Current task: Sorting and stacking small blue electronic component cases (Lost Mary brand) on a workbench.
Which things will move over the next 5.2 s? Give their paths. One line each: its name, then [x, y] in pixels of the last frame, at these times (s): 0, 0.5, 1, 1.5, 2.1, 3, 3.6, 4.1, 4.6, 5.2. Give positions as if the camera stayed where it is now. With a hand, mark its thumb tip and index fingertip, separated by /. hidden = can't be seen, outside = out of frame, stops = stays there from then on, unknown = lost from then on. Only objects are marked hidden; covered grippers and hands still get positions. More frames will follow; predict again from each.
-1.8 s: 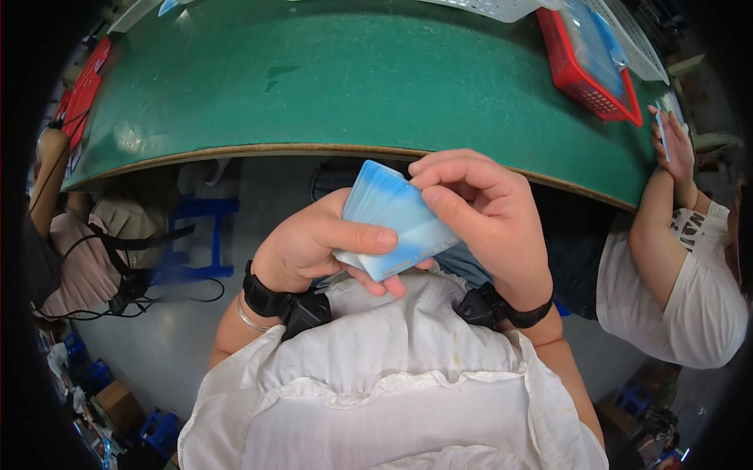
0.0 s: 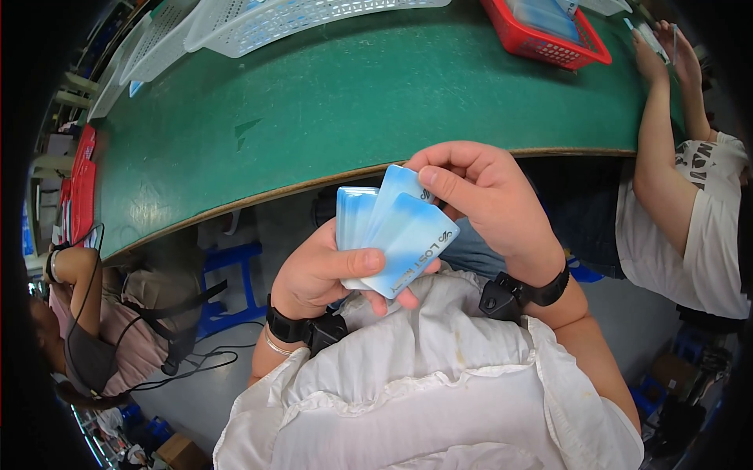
stack of blue Lost Mary cases: [394, 233] [392, 234] [398, 233] [401, 235] [402, 240] [395, 242] [396, 234] [397, 240] [398, 248] [396, 247]
right hand: [421, 172]/[407, 175] [420, 179]/[404, 175] [423, 177]/[416, 163] [425, 172]/[416, 160] [425, 175]/[408, 166] [417, 189]/[409, 174] [423, 170]/[412, 147] [421, 182]/[403, 157] [425, 202]/[417, 184] [424, 200]/[406, 170]

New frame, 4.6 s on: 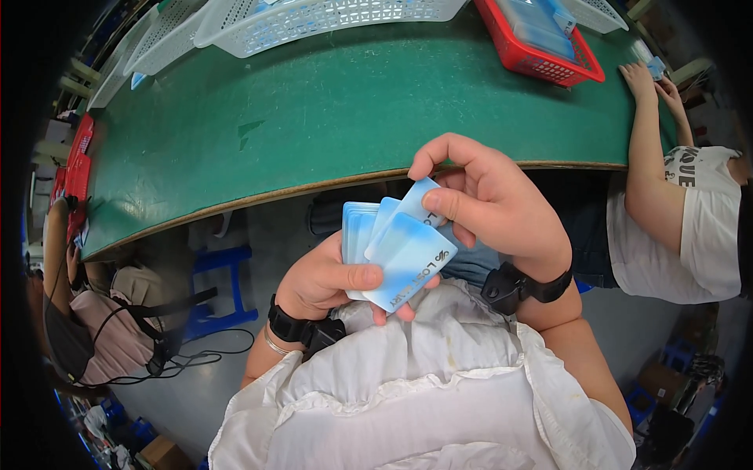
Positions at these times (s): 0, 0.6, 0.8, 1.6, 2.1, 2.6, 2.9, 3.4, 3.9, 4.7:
stack of blue Lost Mary cases: [398, 246] [396, 244] [389, 242] [357, 227] [286, 266] [264, 262] [281, 189] [343, 150] hidden hidden
left hand: [381, 272]/[417, 234] [384, 267]/[420, 237] [380, 264]/[415, 239] [369, 253]/[396, 232] [303, 301]/[350, 259] [336, 313]/[347, 231] [345, 225]/[336, 145] [384, 173]/[387, 117] [369, 160]/[376, 121] [339, 180]/[360, 137]
right hand: [427, 199]/[419, 182] [426, 198]/[408, 170] [419, 204]/[397, 175] [387, 207]/[358, 173] [362, 318]/[227, 212] [310, 333]/[198, 253] [268, 275]/[196, 176] [316, 207]/[281, 103] [327, 152]/[295, 139] [303, 155]/[278, 144]

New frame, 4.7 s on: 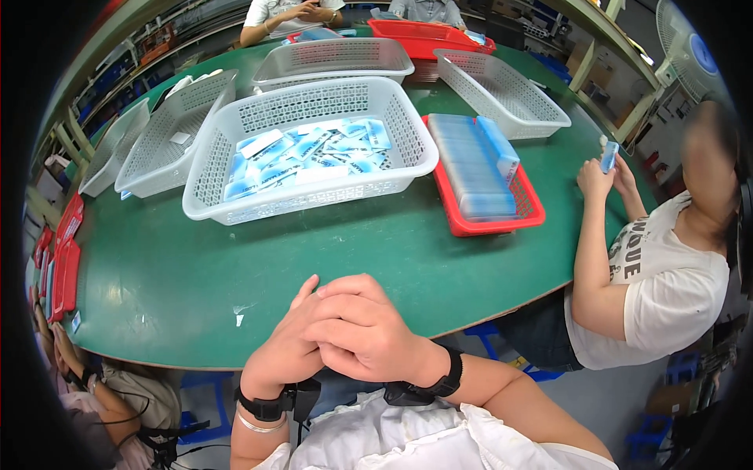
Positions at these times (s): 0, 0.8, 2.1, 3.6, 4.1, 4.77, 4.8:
stack of blue Lost Mary cases: hidden [380, 300] [359, 305] [329, 298] [338, 307] [327, 318] [331, 316]
left hand: [343, 340]/[358, 312] [371, 327]/[378, 294] [371, 322]/[364, 315] [341, 314]/[328, 267] [285, 323]/[269, 294] [277, 333]/[266, 304] [280, 333]/[268, 303]
right hand: [323, 336]/[309, 334] [343, 316]/[360, 266] [325, 302]/[310, 289] [325, 290]/[310, 290] [336, 283]/[323, 283] [329, 300]/[315, 297] [329, 300]/[317, 297]

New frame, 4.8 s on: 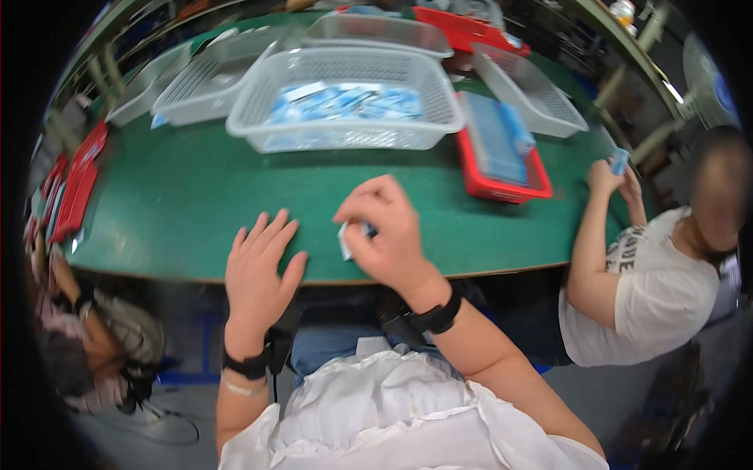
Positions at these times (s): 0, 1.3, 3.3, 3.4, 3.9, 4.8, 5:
stack of blue Lost Mary cases: [354, 237] [357, 238] [464, 244] [465, 248] [561, 156] [375, 219] [369, 245]
left hand: [296, 256]/[292, 225] [309, 256]/[299, 223] [296, 262]/[294, 230] [296, 261]/[295, 230] [294, 260]/[291, 230] [387, 254]/[368, 196] [372, 269]/[387, 248]
right hand: [355, 223]/[345, 216] [363, 223]/[355, 221] [450, 236]/[446, 230] [448, 237]/[444, 232] [566, 135]/[565, 125] [344, 220]/[350, 199] [387, 202]/[362, 184]

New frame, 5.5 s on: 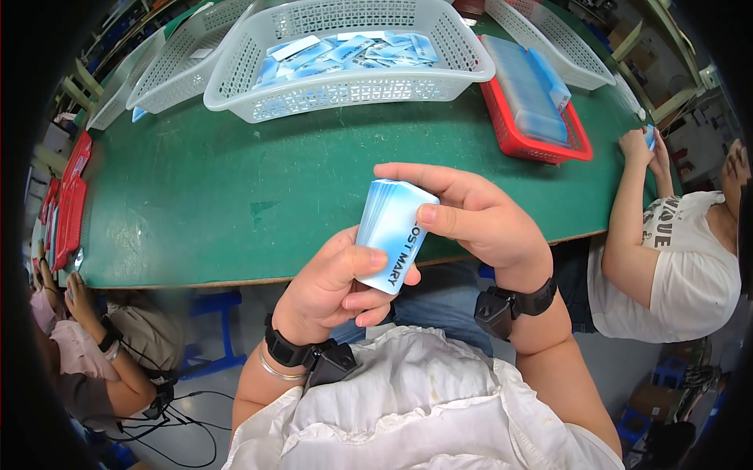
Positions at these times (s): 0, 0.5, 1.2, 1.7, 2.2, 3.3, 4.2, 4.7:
stack of blue Lost Mary cases: [394, 234] [395, 252] [597, 142] [623, 85] [592, 98] [561, 103] hidden hidden
left hand: [375, 249]/[404, 243] [401, 285]/[408, 267] [345, 230]/[287, 153] [309, 220]/[303, 190] [318, 225]/[310, 201] [324, 229]/[314, 204] [332, 216]/[322, 194] [337, 225]/[328, 212]
right hand: [420, 213]/[381, 177] [412, 250]/[387, 197] [619, 169]/[628, 118] [641, 105]/[646, 71] [604, 91]/[605, 68] [573, 124]/[571, 97] [547, 114]/[537, 80] [385, 217]/[383, 233]

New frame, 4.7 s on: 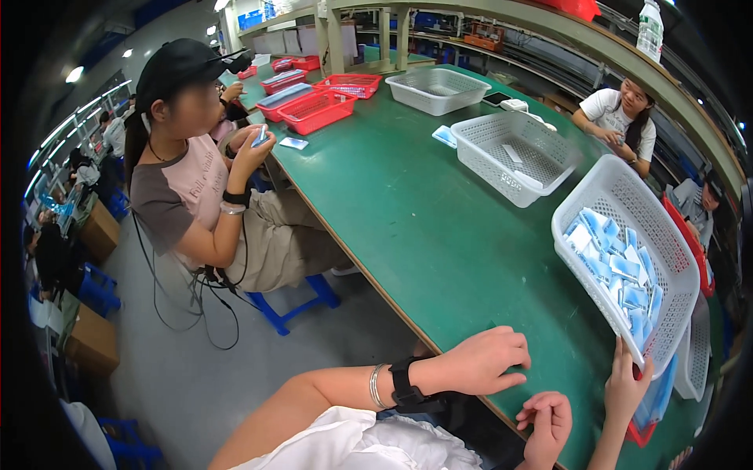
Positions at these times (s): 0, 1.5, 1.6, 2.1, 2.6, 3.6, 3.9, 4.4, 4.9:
left hand: [520, 380]/[523, 368] [523, 375]/[522, 365] [524, 374]/[524, 364] [531, 385]/[528, 375] [532, 381]/[526, 370] [537, 388]/[545, 380] [541, 396]/[558, 383] [538, 404]/[549, 390] [534, 400]/[552, 386]
right hand: [548, 401]/[538, 408] [522, 414]/[528, 397] [522, 414]/[528, 399] [540, 406]/[551, 376] [544, 397]/[561, 365] [532, 401]/[548, 376] [529, 404]/[541, 385] [526, 407]/[536, 387] [521, 412]/[540, 388]

